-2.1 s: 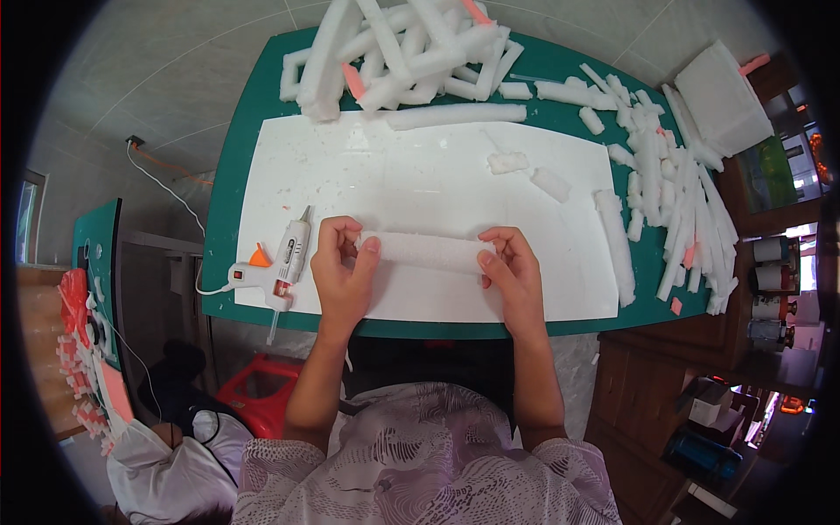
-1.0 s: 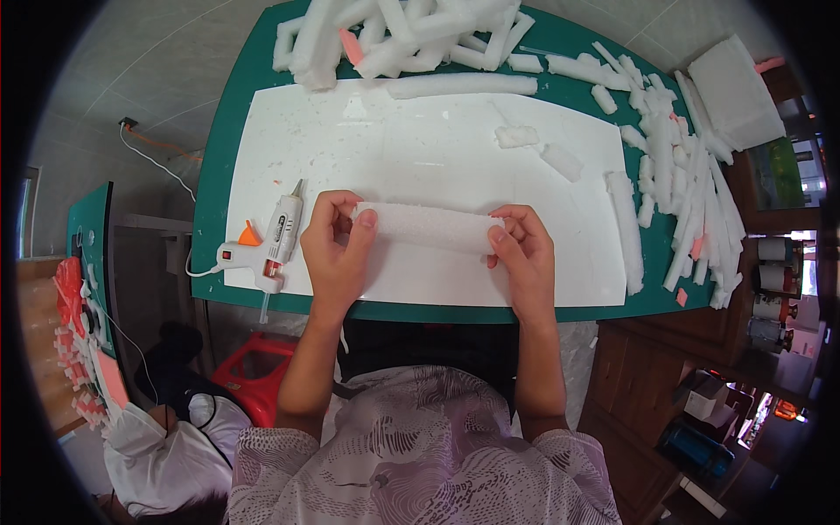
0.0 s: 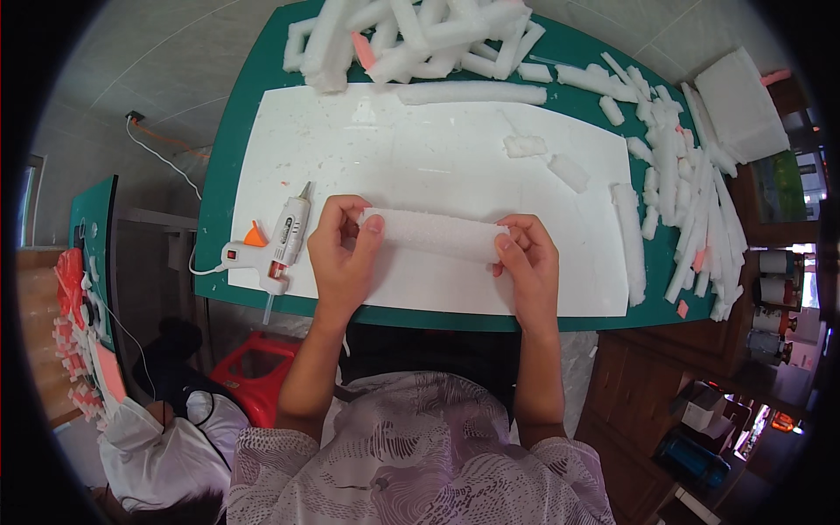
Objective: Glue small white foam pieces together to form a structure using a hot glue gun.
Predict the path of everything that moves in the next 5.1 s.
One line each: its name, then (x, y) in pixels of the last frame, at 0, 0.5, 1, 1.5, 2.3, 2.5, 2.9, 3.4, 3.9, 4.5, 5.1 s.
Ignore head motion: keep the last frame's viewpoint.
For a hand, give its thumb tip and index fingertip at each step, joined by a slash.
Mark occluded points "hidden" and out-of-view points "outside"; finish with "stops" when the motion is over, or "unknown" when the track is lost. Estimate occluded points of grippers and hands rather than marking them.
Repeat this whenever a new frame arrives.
small rectangular white foam frame: (434, 235) (441, 237) (442, 236) (442, 235) (443, 231) (446, 229) (450, 201) (447, 191) (189, 200) (240, 53) (277, 53)
left hand: (375, 216)/(364, 210) (385, 220)/(371, 212) (388, 219)/(372, 211) (388, 219)/(374, 211) (386, 220)/(373, 212) (385, 224)/(373, 208) (397, 233)/(383, 185) (393, 227)/(374, 179) (250, 216)/(221, 180) (247, 73)/(226, 73) (225, 90)/(217, 86)
right hand: (493, 235)/(496, 224) (504, 234)/(500, 224) (507, 231)/(501, 224) (507, 232)/(502, 224) (510, 231)/(499, 225) (525, 231)/(504, 222) (535, 227)/(524, 209) (523, 236)/(526, 204) (624, 273)/(622, 260) (612, 296)/(610, 284) (681, 248)/(687, 240)

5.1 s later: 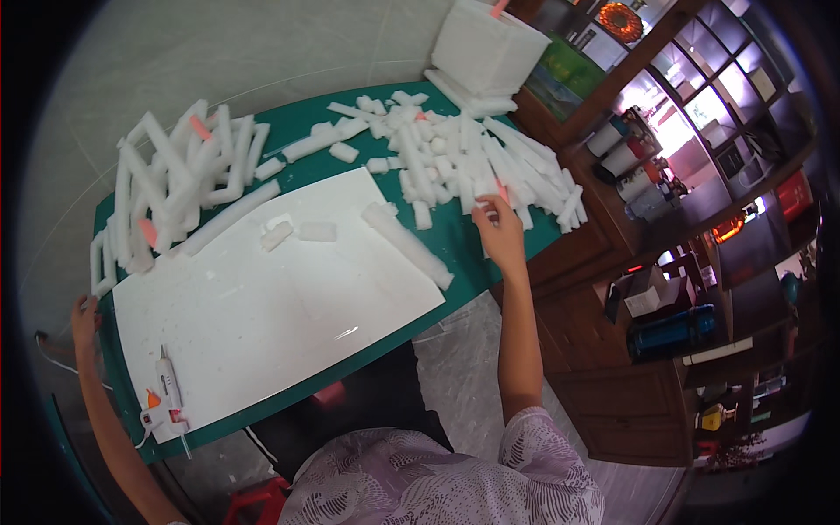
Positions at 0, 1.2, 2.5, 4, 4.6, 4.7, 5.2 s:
thin white foam strip: hidden hidden hidden (495, 151) (483, 128) (485, 119) (526, 118)
left hand: (90, 295)/(84, 292) (189, 417)/(184, 403) (254, 377)/(251, 371) (259, 377)/(257, 370) stops
right hand: (473, 209)/(477, 198) (499, 159)/(509, 148) (521, 159)/(530, 147) (482, 155)/(488, 150) (470, 154)/(489, 142) (476, 156)/(494, 142) (517, 159)/(533, 143)

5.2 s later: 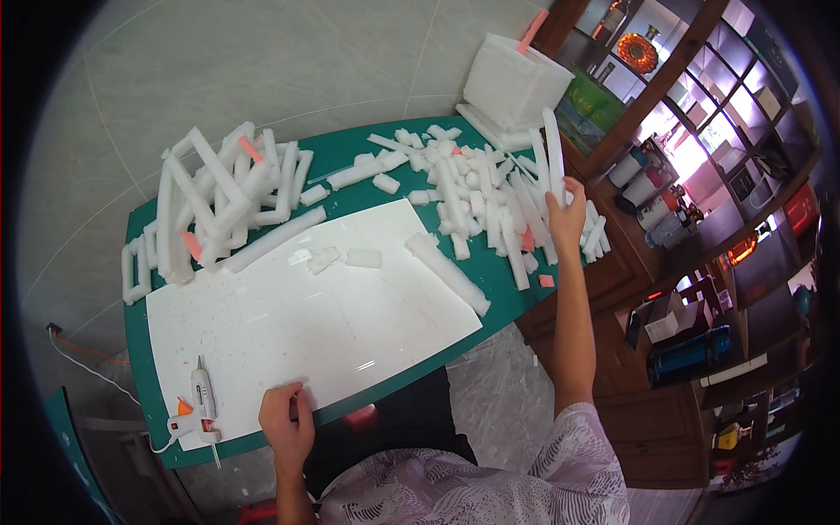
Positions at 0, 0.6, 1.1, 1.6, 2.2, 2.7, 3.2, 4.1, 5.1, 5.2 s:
thin white foam strip: (554, 155) (596, 171) (585, 210) hidden hidden hidden hidden hidden hidden hidden
pair of long white foam strips: hidden hidden hidden (522, 177) (451, 189) (441, 182) (429, 192) (335, 325) (340, 360) (340, 363)
left hand: (299, 393)/(298, 386) (298, 392)/(296, 386) (297, 393)/(295, 387) (298, 393)/(297, 387) (301, 394)/(299, 387) (300, 393)/(300, 385) (306, 397)/(301, 382) (336, 330)/(310, 303) (320, 380)/(292, 339) (325, 387)/(296, 344)
right hand: (545, 194)/(560, 178) (590, 205)/(603, 190) (554, 219)/(565, 199) (528, 199)/(535, 196) (451, 207)/(461, 199) (434, 206)/(454, 189) (432, 248)/(440, 208) (381, 344)/(362, 318) (396, 368)/(384, 319) (393, 370)/(384, 316)

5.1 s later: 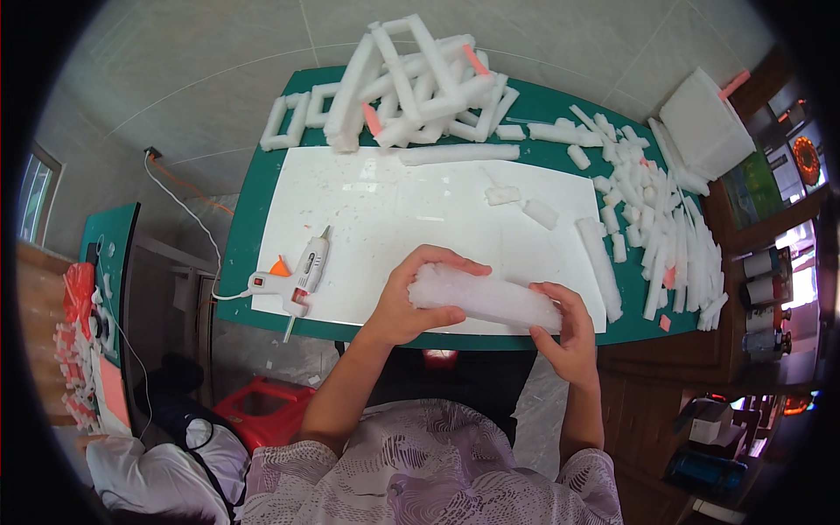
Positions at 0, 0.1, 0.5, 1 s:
pair of long white foam strips: (486, 298) (485, 301) (478, 313) (466, 312)
left hand: (462, 308)/(456, 255) (464, 317)/(458, 262) (438, 334)/(442, 282) (417, 324)/(417, 289)
right hand: (526, 331)/(541, 280) (524, 331)/(543, 277) (513, 333)/(522, 294) (500, 325)/(503, 289)

